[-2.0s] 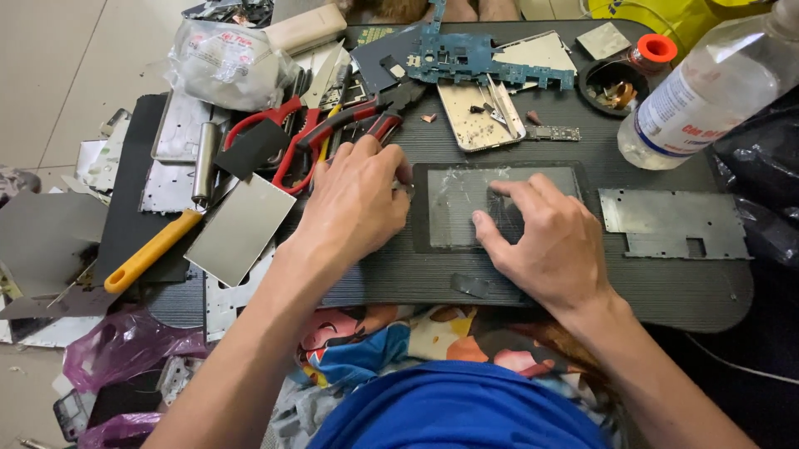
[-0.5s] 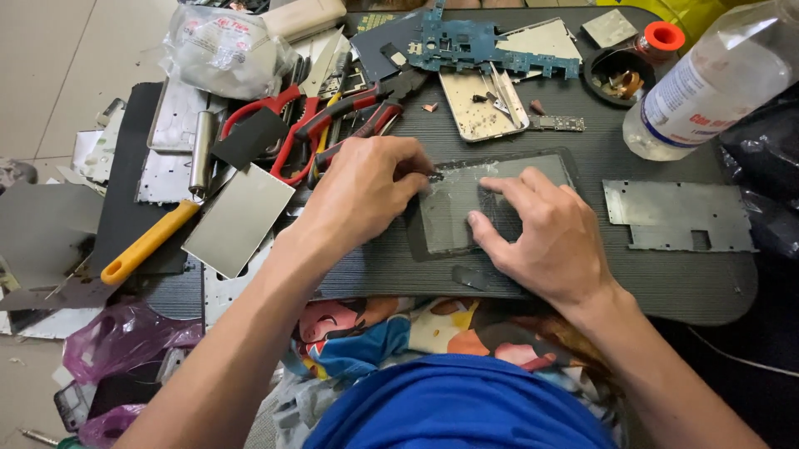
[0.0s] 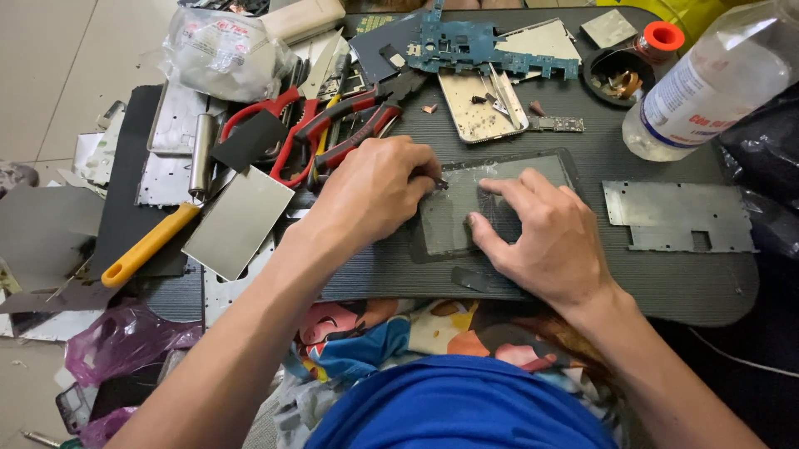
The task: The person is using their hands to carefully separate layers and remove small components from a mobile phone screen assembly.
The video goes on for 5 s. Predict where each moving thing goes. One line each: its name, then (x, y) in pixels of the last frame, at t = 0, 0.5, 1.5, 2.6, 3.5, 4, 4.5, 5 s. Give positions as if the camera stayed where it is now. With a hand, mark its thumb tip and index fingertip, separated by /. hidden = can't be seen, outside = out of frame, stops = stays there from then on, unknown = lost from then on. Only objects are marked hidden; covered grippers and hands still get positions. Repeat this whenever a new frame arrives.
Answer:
cracked black-bordered phone screen glass: (493, 205) (495, 205) (493, 205) (511, 193) stops
small metal razor blade: (439, 185) (443, 186) (410, 175) (440, 191) (427, 185) (431, 186) stops
left hand: (424, 183)/(430, 181) (427, 184)/(433, 184) (402, 186)/(399, 178) (430, 194)/(429, 190) (413, 185)/(409, 179) (418, 188)/(418, 190) (418, 186)/(424, 192) (422, 188)/(427, 192)
right hand: (477, 218)/(486, 186) (479, 218)/(488, 186) (471, 219)/(488, 182) (481, 203)/(509, 168) stops

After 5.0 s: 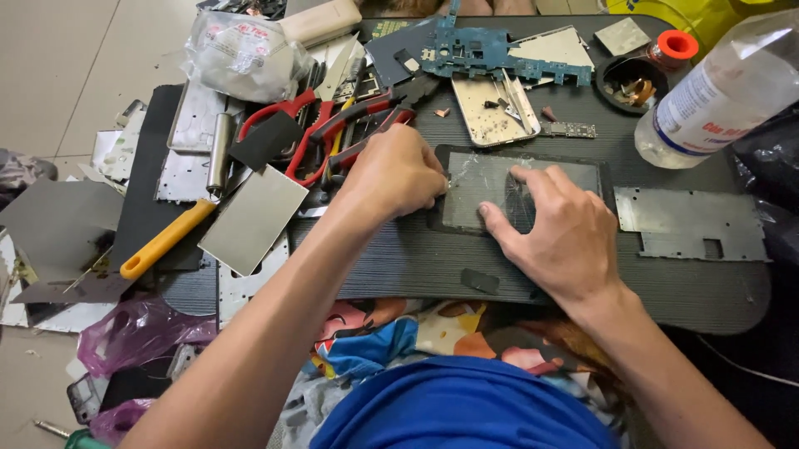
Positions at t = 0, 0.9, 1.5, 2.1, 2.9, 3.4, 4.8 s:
right hand: (489, 206)/(518, 168) (486, 207)/(516, 169) (489, 205)/(518, 169) (487, 206)/(519, 168) (490, 208)/(518, 171) (485, 204)/(521, 177) (479, 207)/(498, 177)

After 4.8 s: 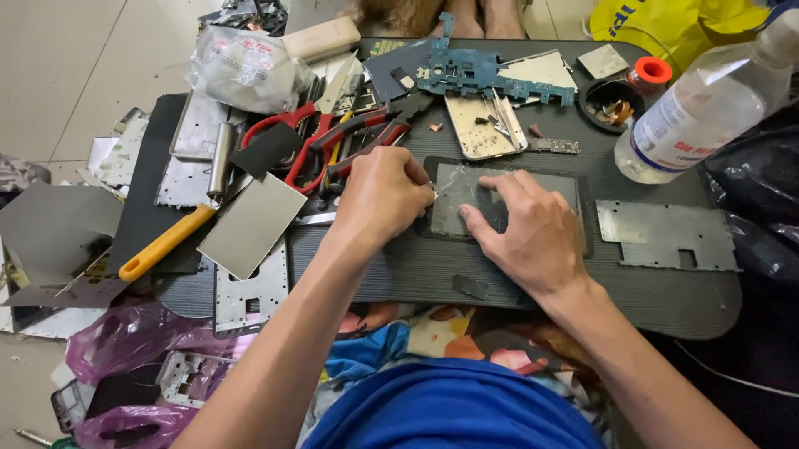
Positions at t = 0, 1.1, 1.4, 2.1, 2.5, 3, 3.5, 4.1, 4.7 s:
small metal razor blade: (432, 191) (413, 180) (408, 177) (415, 178) (419, 182) (421, 178) (432, 173) (455, 201) (467, 212)
left hand: (420, 195)/(423, 187) (405, 175)/(401, 163) (406, 183)/(401, 178) (417, 195)/(410, 183) (414, 192)/(409, 181) (413, 188)/(409, 180) (419, 175)/(423, 163) (450, 201)/(452, 189) (459, 215)/(466, 219)
right hand: (465, 210)/(484, 183) (466, 207)/(485, 181) (490, 199)/(494, 187) (453, 226)/(452, 199) (456, 224)/(461, 205) (465, 219)/(466, 198) (467, 214)/(473, 194) (464, 224)/(475, 222) (479, 213)/(479, 215)

